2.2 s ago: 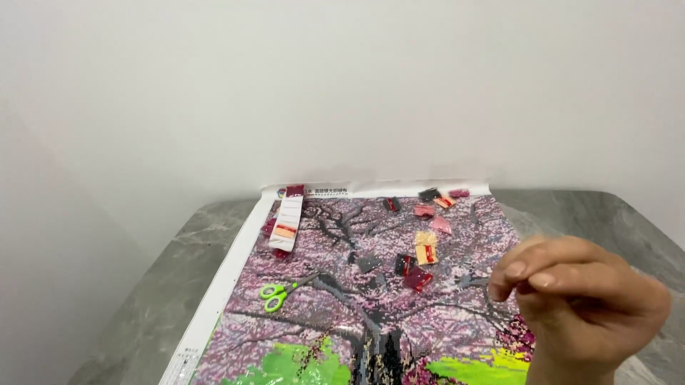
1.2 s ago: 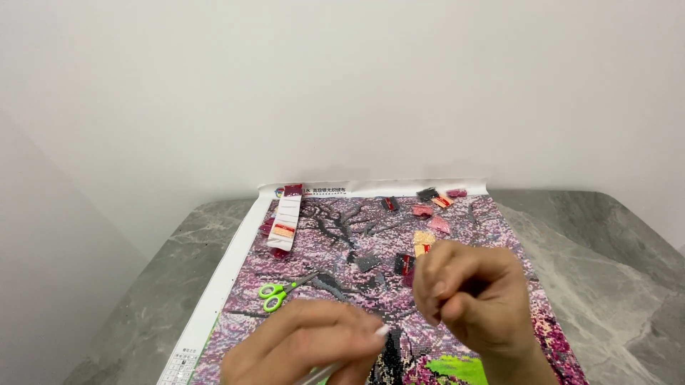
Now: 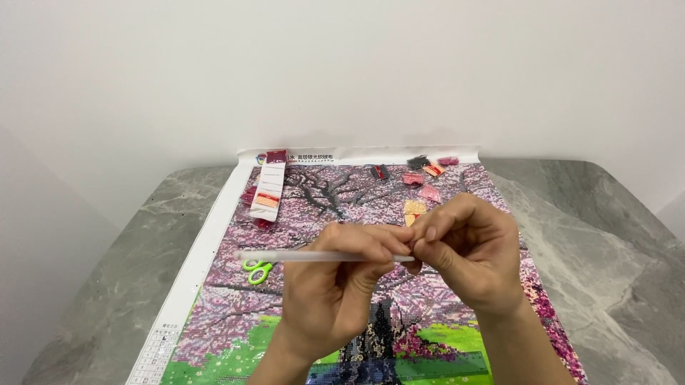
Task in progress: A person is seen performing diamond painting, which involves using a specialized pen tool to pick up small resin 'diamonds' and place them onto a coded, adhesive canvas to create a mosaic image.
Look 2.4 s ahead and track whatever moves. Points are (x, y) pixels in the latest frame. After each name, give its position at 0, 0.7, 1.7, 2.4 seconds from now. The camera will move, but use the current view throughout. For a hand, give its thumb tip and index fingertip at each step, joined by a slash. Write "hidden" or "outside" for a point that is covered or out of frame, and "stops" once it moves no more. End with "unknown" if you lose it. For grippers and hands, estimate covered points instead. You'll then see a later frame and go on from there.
translucent white diamond painting pen: (324, 257) (319, 269) (314, 268) (322, 247)
left hand: (384, 259)/(387, 257) (385, 266)/(381, 263) (383, 266)/(377, 264) (373, 264)/(368, 254)
right hand: (419, 247)/(429, 239) (432, 263)/(445, 256) (425, 257)/(441, 249) (439, 281)/(456, 268)

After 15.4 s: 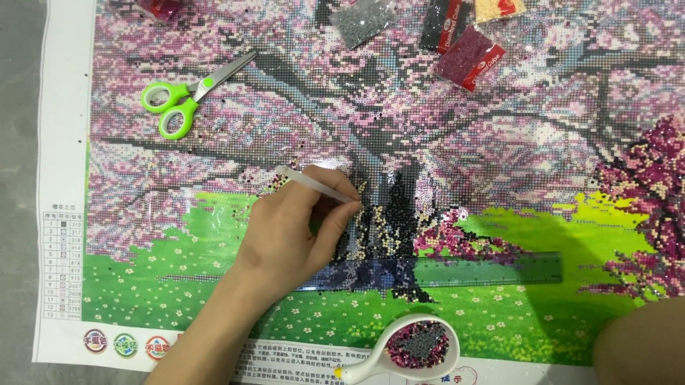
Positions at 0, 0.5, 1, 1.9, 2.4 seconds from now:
translucent white diamond painting pen: (318, 186) (250, 173) hidden hidden hidden
left hand: (352, 207)/(348, 198) (294, 185)/(299, 173) unknown

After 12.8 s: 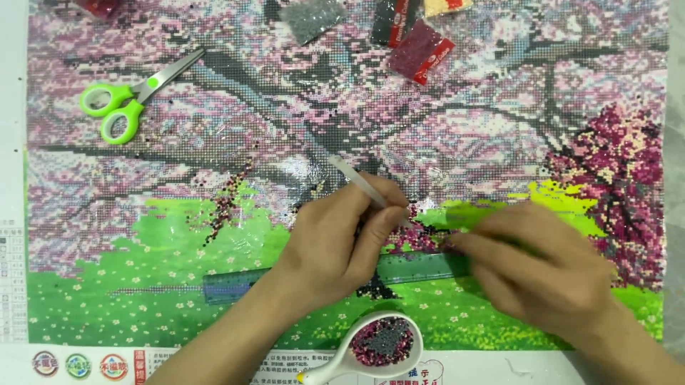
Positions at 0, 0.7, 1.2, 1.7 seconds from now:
translucent white diamond painting pen: (361, 183) (373, 196) stops
right hand: (462, 257)/(445, 243) (438, 247)/(421, 231) stops

